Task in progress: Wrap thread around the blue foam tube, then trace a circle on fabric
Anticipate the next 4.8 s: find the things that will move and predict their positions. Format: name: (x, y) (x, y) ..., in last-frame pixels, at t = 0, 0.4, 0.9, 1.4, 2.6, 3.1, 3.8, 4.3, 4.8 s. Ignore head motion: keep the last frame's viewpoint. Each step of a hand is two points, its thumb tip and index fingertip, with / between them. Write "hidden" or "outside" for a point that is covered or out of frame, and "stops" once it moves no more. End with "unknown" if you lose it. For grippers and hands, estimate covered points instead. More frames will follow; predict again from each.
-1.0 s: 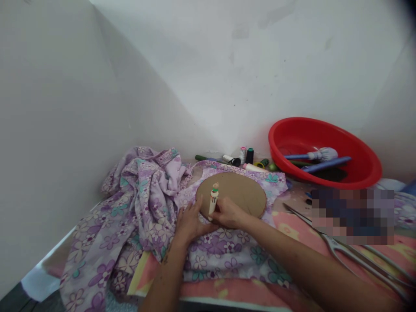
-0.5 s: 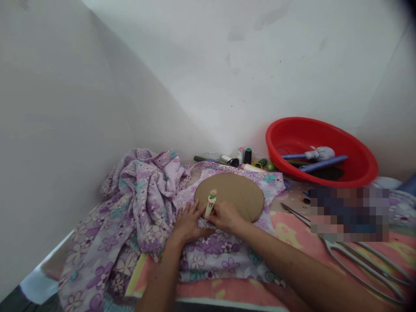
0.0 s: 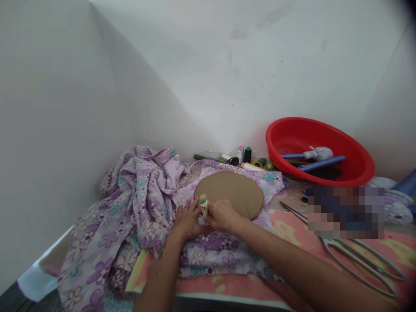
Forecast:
cream multicolor pen with green decorative top: (204, 206) (213, 210) (210, 213) (214, 218) (206, 213) (205, 213) (223, 217) (245, 221) (245, 224)
left hand: (207, 230)/(205, 206) (210, 228)/(205, 204) (209, 229)/(205, 204) (213, 230)/(205, 203) (210, 229)/(205, 204) (209, 231)/(205, 203) (212, 232)/(205, 203) (214, 231)/(210, 205) (228, 222)/(228, 206)
right hand: (207, 214)/(207, 211) (217, 220)/(217, 218) (211, 220)/(208, 213) (221, 225)/(217, 220) (208, 218)/(203, 212) (206, 218)/(203, 212) (223, 225)/(223, 226) (233, 235)/(234, 233) (235, 237)/(234, 233)

